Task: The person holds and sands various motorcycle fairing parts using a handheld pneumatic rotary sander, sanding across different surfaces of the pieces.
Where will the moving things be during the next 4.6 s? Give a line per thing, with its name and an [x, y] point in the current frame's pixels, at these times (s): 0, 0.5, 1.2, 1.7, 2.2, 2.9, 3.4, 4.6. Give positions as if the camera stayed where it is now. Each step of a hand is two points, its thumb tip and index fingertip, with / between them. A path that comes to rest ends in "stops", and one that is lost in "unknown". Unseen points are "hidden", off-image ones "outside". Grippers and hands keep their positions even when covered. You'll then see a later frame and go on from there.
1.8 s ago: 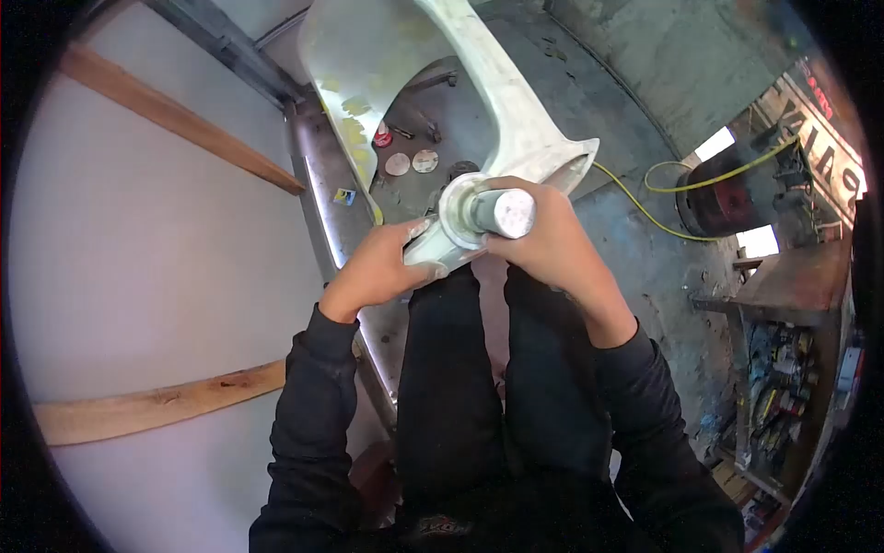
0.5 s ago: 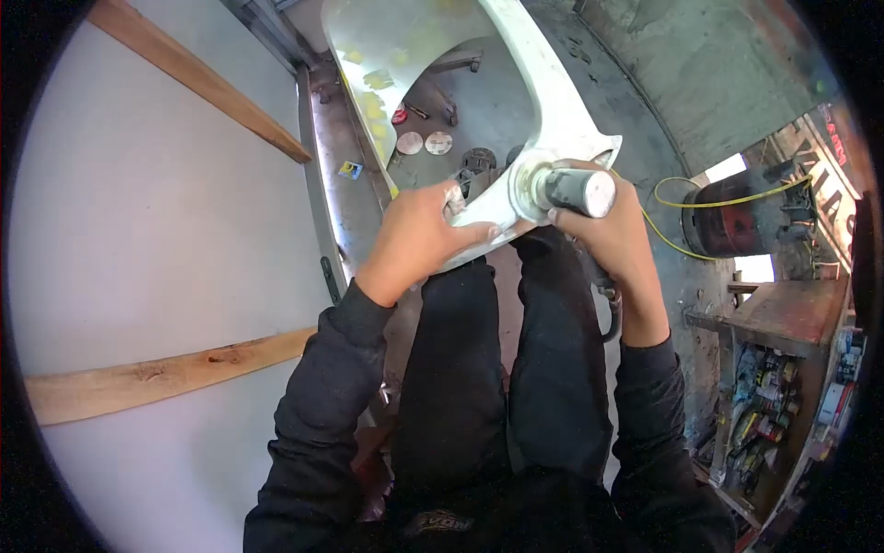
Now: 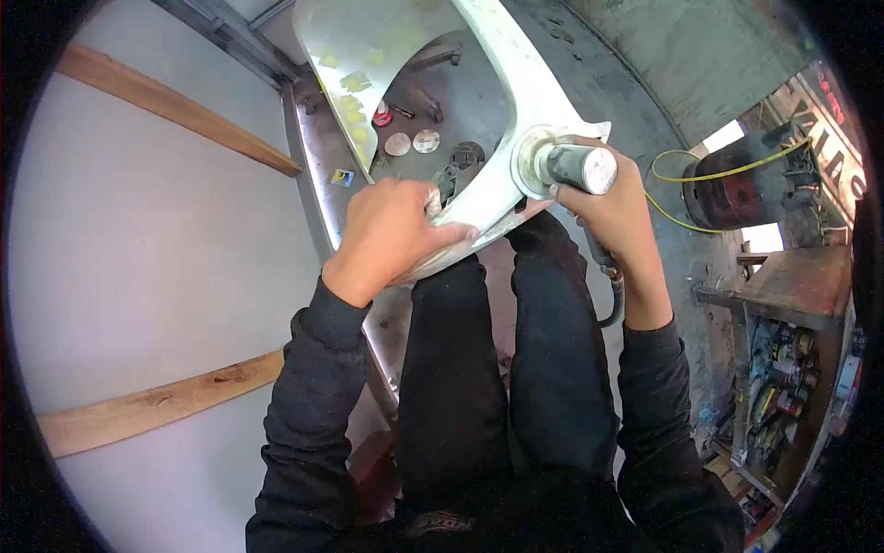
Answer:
white motorcycle fairing: [497, 90] [510, 93] [452, 96] [410, 133] [440, 121] [454, 142] [470, 139] [440, 59]
silver pneumatic rotary sander: [566, 165] [576, 167] [579, 167] [545, 151] [485, 171] [497, 192] [498, 206] [520, 74]
left hand: [472, 226]/[417, 221] [453, 251]/[445, 216] [421, 178]/[400, 150] [370, 166]/[362, 146] [373, 194]/[378, 172] [406, 199]/[415, 180] [426, 201]/[426, 208] [377, 91]/[387, 73]
right hand: [560, 192]/[565, 152] [570, 192]/[574, 153] [574, 193]/[580, 154] [544, 182]/[545, 131] [487, 206]/[474, 143] [497, 222]/[494, 167] [495, 243]/[497, 188] [521, 104]/[519, 54]

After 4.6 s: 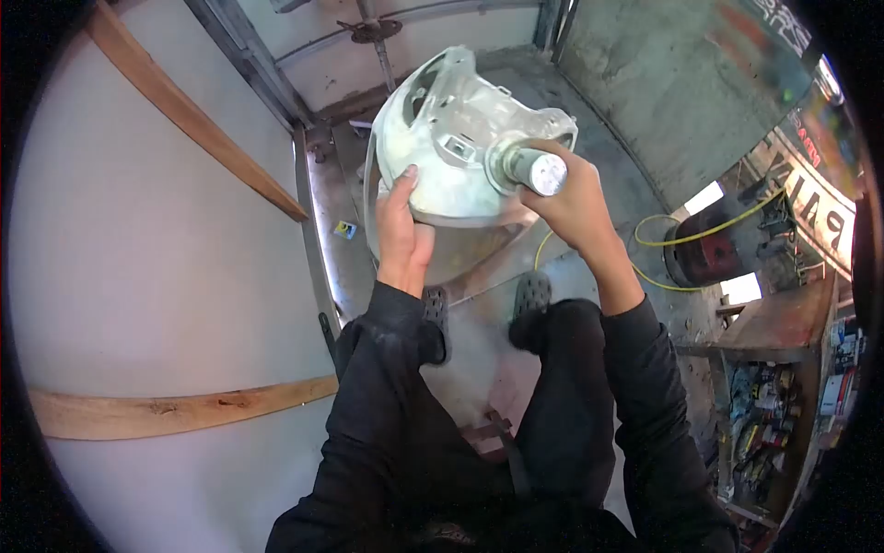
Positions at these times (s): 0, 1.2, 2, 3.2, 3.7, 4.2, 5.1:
white motorcycle fairing: [463, 145] [454, 137] [452, 143] [444, 148] stops
silver pneumatic rotary sander: [526, 166] [525, 184] [517, 190] [494, 171] [500, 162] [501, 164] [484, 179]
left hand: [411, 168]/[416, 150] [452, 168]/[391, 147] [405, 164]/[394, 152] [407, 167]/[406, 151] [406, 167]/[400, 151] [412, 167]/[409, 151] [427, 171]/[425, 153]
right hand: [525, 191]/[527, 149] [519, 203]/[523, 166] [510, 211]/[514, 171] [485, 190]/[488, 162] [493, 181]/[496, 156] [492, 184]/[496, 160] [479, 199]/[483, 164]

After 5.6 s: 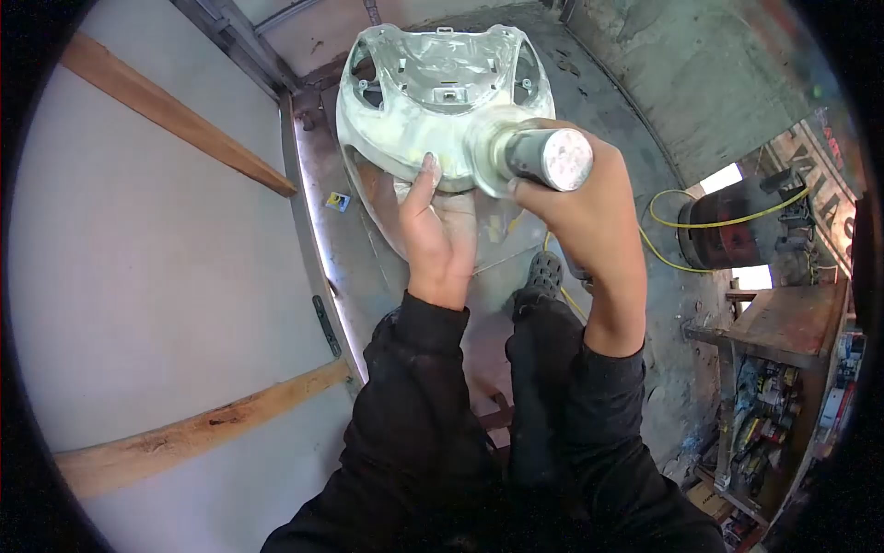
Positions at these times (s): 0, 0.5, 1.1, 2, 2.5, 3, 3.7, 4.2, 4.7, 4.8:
white motorcycle fairing: [443, 124] [440, 124] [437, 126] [417, 133] [421, 132] [424, 133] [436, 127] stops
silver pneumatic rotary sander: [532, 155] [513, 143] [506, 168] [519, 190] [522, 192] [536, 192] [505, 179] [502, 166] [517, 138] [522, 133]
left hand: [428, 155]/[421, 127] [432, 156]/[424, 124] [422, 158]/[428, 127] [410, 156]/[427, 126] stops
right hand: [516, 184]/[523, 135] [505, 175]/[510, 129] [501, 197]/[507, 145] [510, 222]/[519, 167] [516, 223]/[524, 164] [526, 223]/[536, 164] [497, 209]/[506, 155] [495, 199]/[500, 144] [503, 164]/[511, 126] [510, 159]/[517, 121]

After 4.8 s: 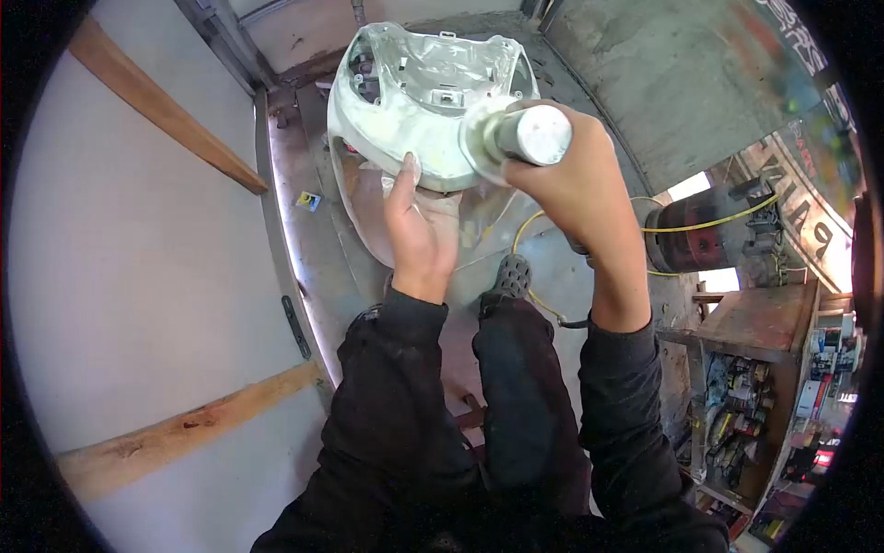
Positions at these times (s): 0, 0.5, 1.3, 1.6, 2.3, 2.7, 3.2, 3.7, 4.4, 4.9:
white motorcycle fairing: [431, 124] [431, 126] [436, 127] [437, 127] [429, 132] [422, 132] [432, 136] [410, 136] [370, 157] [387, 150]
silver pneumatic rotary sander: [518, 135] [511, 150] [496, 208] [513, 194] [544, 192] [538, 189] [561, 139] [574, 113] [582, 155] [559, 182]
left hand: [406, 155]/[413, 126] [406, 153]/[411, 124] [402, 149]/[409, 122] [401, 151]/[410, 124] [392, 159]/[402, 130] [413, 158]/[416, 136] [532, 172]/[503, 140] [471, 164]/[486, 140] [447, 153]/[445, 127] [440, 164]/[446, 141]
right hand: [506, 159]/[513, 124] [507, 179]/[514, 132] [482, 229]/[504, 174] [499, 219]/[519, 166] [527, 216]/[548, 167] [522, 217]/[542, 162] [540, 167]/[561, 111] [551, 135]/[571, 87] [566, 177]/[582, 135] [543, 210]/[555, 161]

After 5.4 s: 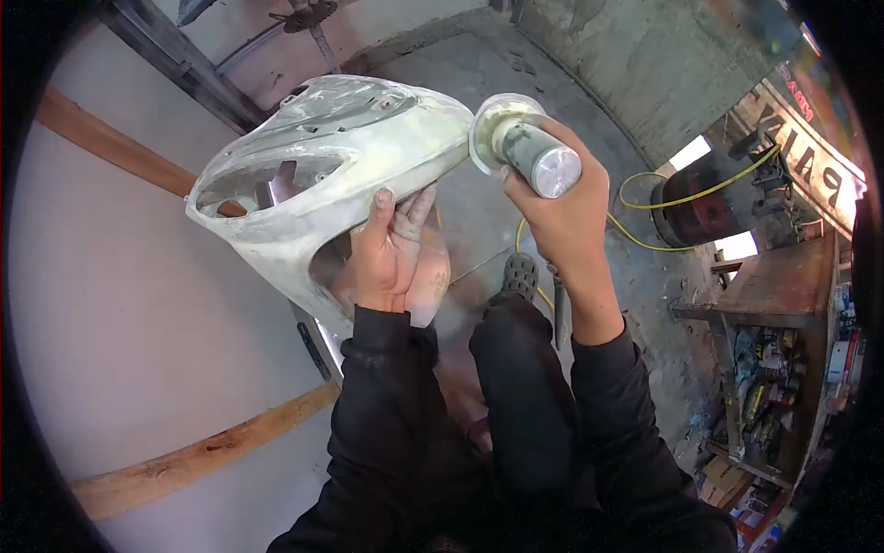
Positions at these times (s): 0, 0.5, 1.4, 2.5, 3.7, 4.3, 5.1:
white motorcycle fairing: [334, 184] [335, 182] [325, 187] [309, 192] stops
silver pneumatic rotary sander: [528, 149] [523, 139] [515, 132] [494, 143] [434, 154] [474, 107] [453, 128]
left hand: [382, 191]/[381, 156] [385, 186]/[376, 153] [383, 187]/[384, 156] [414, 184]/[399, 151] [435, 178]/[427, 158] [438, 185]/[419, 155] [436, 190]/[421, 160]
right hand: [511, 171]/[531, 122] [504, 164]/[524, 112] [497, 159]/[511, 110] [480, 173]/[490, 119] [444, 183]/[440, 117] [469, 141]/[468, 92] [450, 160]/[457, 106]

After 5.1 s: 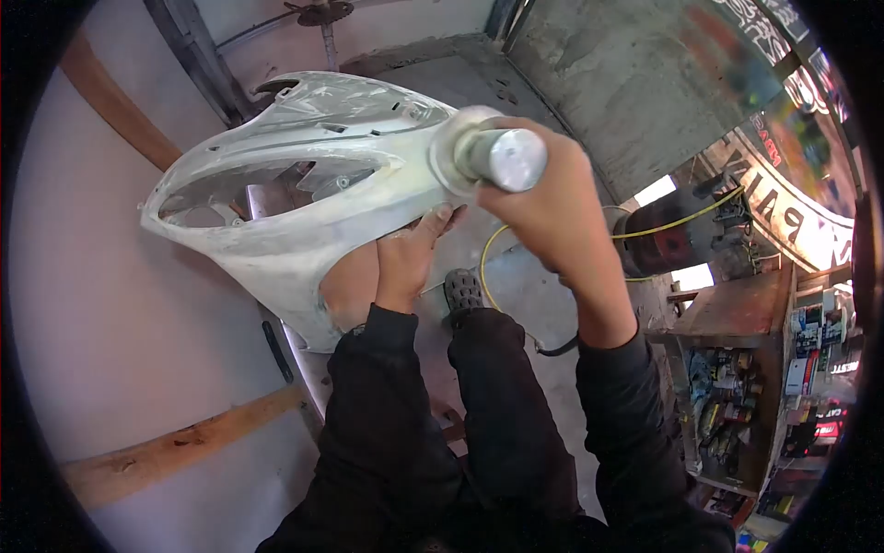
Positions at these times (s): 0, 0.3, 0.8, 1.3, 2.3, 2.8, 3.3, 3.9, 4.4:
white motorcycle fairing: [312, 194] [312, 196] [321, 195] [315, 196] [305, 200] [309, 201] [323, 201] [331, 211] [374, 198]
silver pneumatic rotary sander: [488, 155] [536, 144] [546, 140] [535, 140] [519, 141] [530, 175] [538, 197] [568, 211] [532, 231]
left hand: [444, 207]/[431, 177] [443, 214]/[426, 181] [431, 208]/[428, 190] [440, 213]/[426, 190] [439, 218]/[429, 185] [434, 217]/[416, 189] [424, 211]/[416, 184] [403, 234]/[392, 193] [401, 225]/[365, 184]
right hand: [482, 183]/[492, 135] [525, 171]/[527, 130] [540, 167]/[546, 142] [528, 166]/[534, 141] [504, 173]/[507, 134] [515, 205]/[529, 152] [520, 219]/[539, 172] [546, 232]/[565, 190] [506, 260]/[531, 201]

